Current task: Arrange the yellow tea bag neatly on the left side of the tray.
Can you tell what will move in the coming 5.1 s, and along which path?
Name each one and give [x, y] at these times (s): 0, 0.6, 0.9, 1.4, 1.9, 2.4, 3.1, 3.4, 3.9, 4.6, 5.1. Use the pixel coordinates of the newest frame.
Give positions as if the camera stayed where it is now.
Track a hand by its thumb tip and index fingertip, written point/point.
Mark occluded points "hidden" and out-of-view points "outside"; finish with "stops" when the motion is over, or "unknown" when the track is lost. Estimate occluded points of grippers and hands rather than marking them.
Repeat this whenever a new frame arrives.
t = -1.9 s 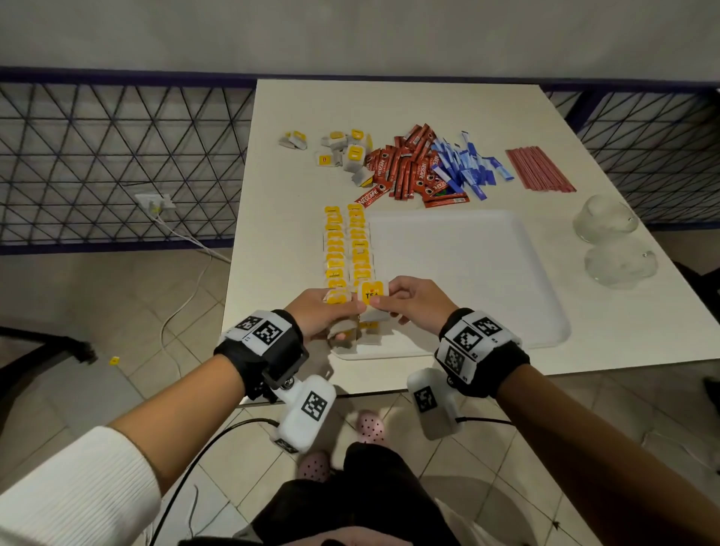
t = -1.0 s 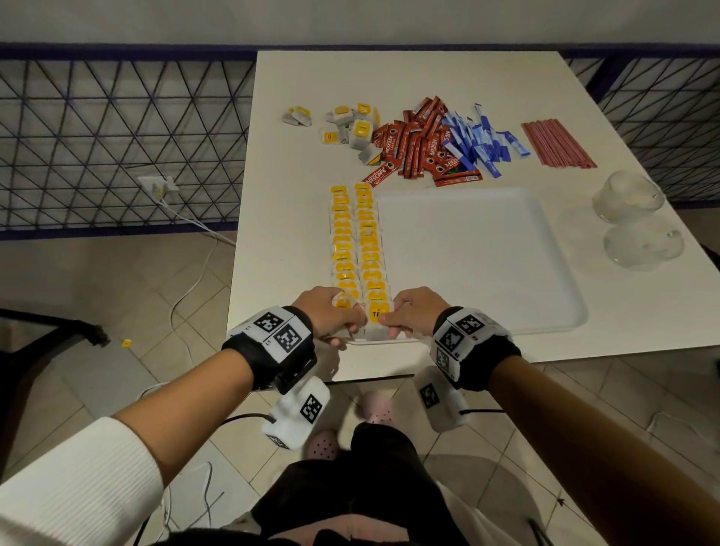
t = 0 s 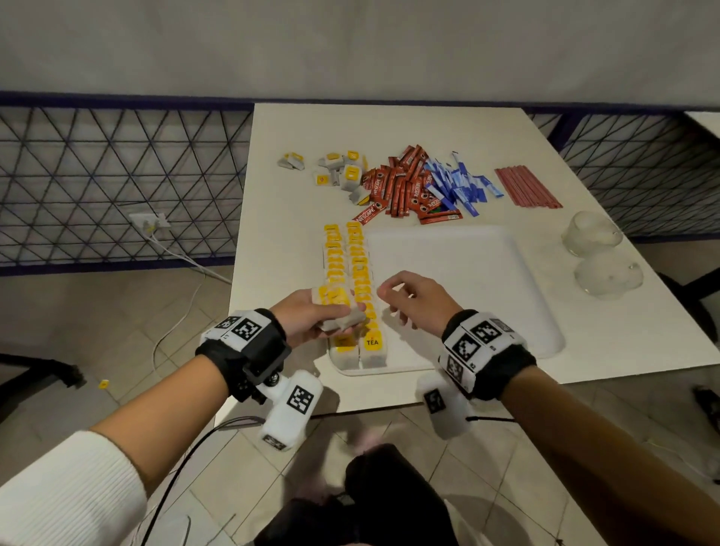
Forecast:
bunch of yellow tea bags: [336, 304] [359, 243] [353, 236] [330, 227] [330, 219] [345, 215] [348, 213] [334, 219] [339, 219] [357, 212] [357, 205]
yellow tea bag: hidden [374, 243] [391, 241] [378, 239] [373, 235] [370, 229] stops
yellow tea bag: hidden hidden hidden hidden hidden hidden [387, 229] [380, 241] [374, 236] stops
left hand: [350, 310]/[359, 299] [379, 254]/[380, 247] [376, 239]/[373, 248] [347, 227]/[350, 229] [340, 220]/[349, 218] [355, 214]/[363, 224] [360, 215]/[366, 216] [342, 219]/[352, 220] [354, 228]/[352, 230] [367, 223]/[355, 227] [364, 211]/[352, 217]
right hand: [377, 289]/[381, 295] [377, 242]/[381, 236] [391, 235]/[398, 230] [378, 236]/[382, 235] [375, 224]/[379, 228] [370, 201]/[368, 211] [383, 219]/[389, 220] [375, 231]/[384, 232] [371, 225]/[376, 230] [378, 240]/[376, 232] [377, 234]/[373, 236]

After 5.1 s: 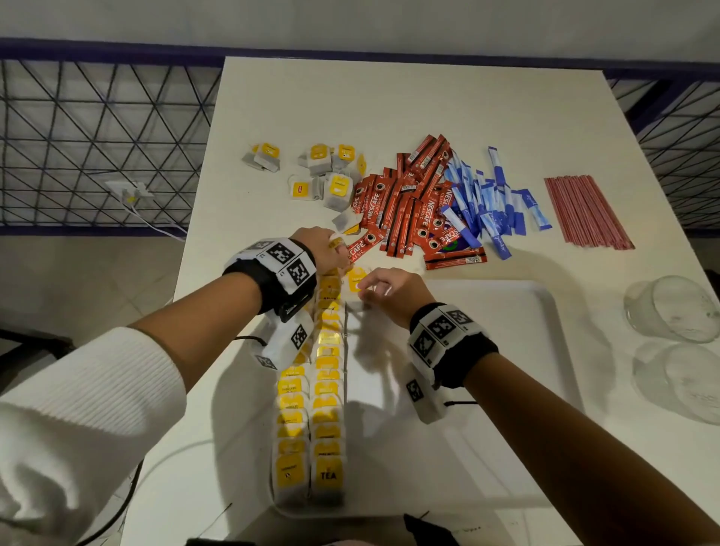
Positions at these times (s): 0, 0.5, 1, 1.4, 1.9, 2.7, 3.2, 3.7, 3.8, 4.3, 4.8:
bunch of yellow tea bags: [338, 244] [348, 274] [373, 308] [357, 306] stops
yellow tea bag: [338, 190] [338, 190] [338, 190] [338, 190] [338, 190] [338, 190] [338, 190] [327, 197] [324, 201] [304, 224] [309, 244]
bunch of yellow tea bags: [306, 188] [306, 188] [306, 188] [306, 188] [306, 188] [306, 188] [312, 190] [295, 184] [287, 184] [278, 209] [289, 227]
left hand: [348, 252]/[333, 254] [368, 272]/[376, 285] [341, 296]/[347, 294] [328, 298]/[334, 301] [321, 295]/[324, 294] [284, 202]/[279, 193] [311, 197]/[294, 181] [297, 192]/[284, 185] [287, 197]/[287, 191] [288, 165]/[312, 201] [308, 224]/[316, 213]
right hand: [361, 289]/[358, 286] [357, 256]/[354, 243] [376, 295]/[378, 293] [358, 293]/[363, 294] [359, 289]/[368, 288] [337, 211]/[353, 209] [322, 220]/[335, 211] [317, 198]/[326, 199] [314, 197]/[322, 199] [280, 201]/[287, 196] [317, 205]/[327, 220]

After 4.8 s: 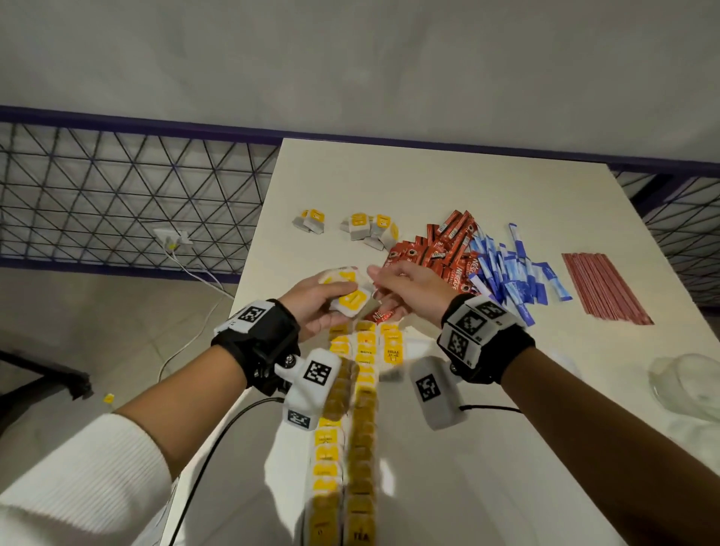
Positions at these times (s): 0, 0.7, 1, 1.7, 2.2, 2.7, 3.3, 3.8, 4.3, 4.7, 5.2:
yellow tea bag: [352, 299] [413, 296] [418, 322] [398, 339] [395, 387] [395, 372] [391, 369] [395, 383] stops
bunch of yellow tea bags: [339, 284] [366, 313] [370, 332] [359, 354] [360, 395] [340, 372] [339, 365] [351, 354] [342, 367] [359, 379] [360, 377]
yellow tea bag: hidden hidden hidden hidden hidden hidden hidden [377, 356] [394, 368] [395, 363] [399, 356]
left hand: [355, 283]/[361, 273] [377, 295]/[372, 287] [390, 313]/[392, 306] [387, 325]/[387, 314] [394, 379]/[376, 387] [364, 350]/[362, 353] [355, 342]/[355, 347] [376, 352]/[386, 335] [377, 338]/[381, 350] [394, 355]/[395, 360] [399, 365]/[397, 371]
right hand: [366, 267]/[371, 280] [412, 276]/[416, 281] [409, 301]/[416, 305] [402, 333]/[405, 331] [399, 377]/[403, 372] [398, 365]/[404, 370] [393, 359]/[404, 361] [379, 337]/[384, 356] [398, 356]/[399, 361] [402, 347]/[393, 346] [401, 338]/[405, 346]

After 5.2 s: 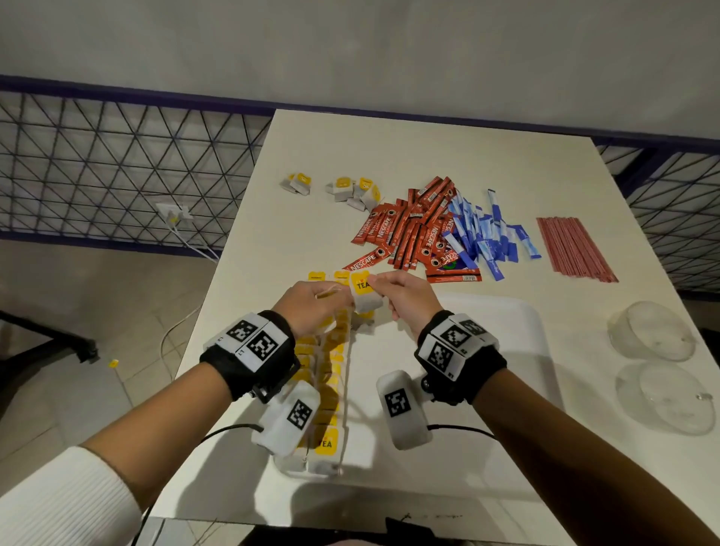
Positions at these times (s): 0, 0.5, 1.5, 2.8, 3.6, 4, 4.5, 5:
bunch of yellow tea bags: [326, 302] [329, 310] [287, 324] [322, 300] [334, 290] [329, 285] [336, 308] hidden
yellow tea bag: [364, 289] [366, 305] [364, 322] stops
yellow tea bag: hidden hidden hidden [343, 305] [362, 312] [361, 317] [368, 316] [365, 350]
left hand: [362, 294]/[361, 301] [362, 306]/[349, 315] [317, 312]/[322, 323] [339, 313]/[344, 289] [365, 295]/[360, 298] [358, 284]/[351, 292] [366, 312]/[354, 325] [365, 340]/[357, 353]
right hand: [368, 276]/[372, 282] [364, 294]/[362, 297] [366, 315]/[370, 315] [355, 290]/[360, 308] [365, 307]/[373, 316] [359, 312]/[373, 320] [370, 315]/[377, 325] [369, 332]/[367, 333]

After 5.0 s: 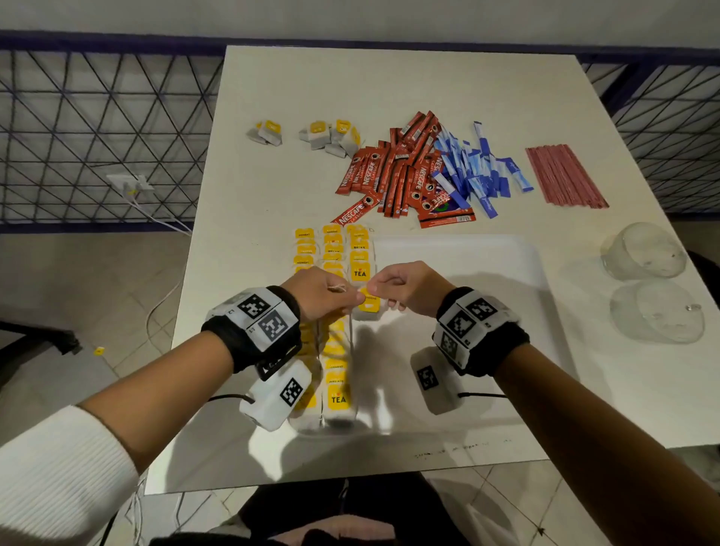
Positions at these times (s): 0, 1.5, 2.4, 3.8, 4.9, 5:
bunch of yellow tea bags: hidden [314, 264] [367, 282] [363, 294] stops
yellow tea bag: [368, 303] [362, 280] hidden [361, 272] hidden hidden
left hand: [367, 294]/[360, 308] [323, 271]/[337, 267] [369, 288]/[345, 297] [357, 297]/[346, 282] [251, 154]/[251, 156] [253, 145]/[249, 150]
right hand: [369, 285]/[366, 286] [356, 296]/[355, 282] [368, 276]/[375, 277] [359, 277]/[369, 273] [366, 122]/[372, 114] [361, 126]/[364, 107]

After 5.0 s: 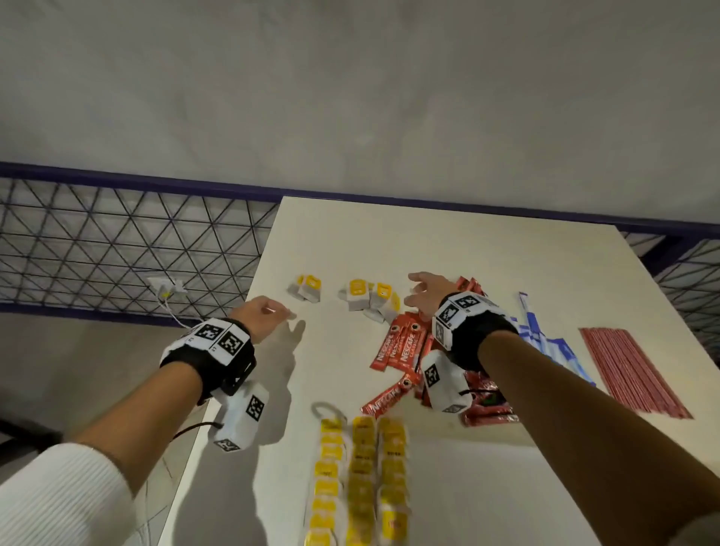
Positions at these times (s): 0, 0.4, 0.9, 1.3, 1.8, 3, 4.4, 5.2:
pair of yellow tea bags: [305, 288] [309, 289] [327, 314] [301, 345] [348, 479] [356, 533] outside outside
bunch of yellow tea bags: [384, 301] [384, 299] [378, 320] [380, 350] [372, 446] [365, 535] outside outside
left hand: [290, 312]/[284, 318] [304, 274]/[281, 282] [333, 316]/[316, 316] [312, 343]/[314, 324] [375, 394]/[409, 447] outside/[392, 545] outside [350, 535]/[348, 539]
right hand: [404, 301]/[406, 277] [382, 310]/[378, 274] [375, 319]/[382, 307] [368, 349]/[371, 336] [349, 445]/[355, 411] outside outside [398, 534]/[422, 539]

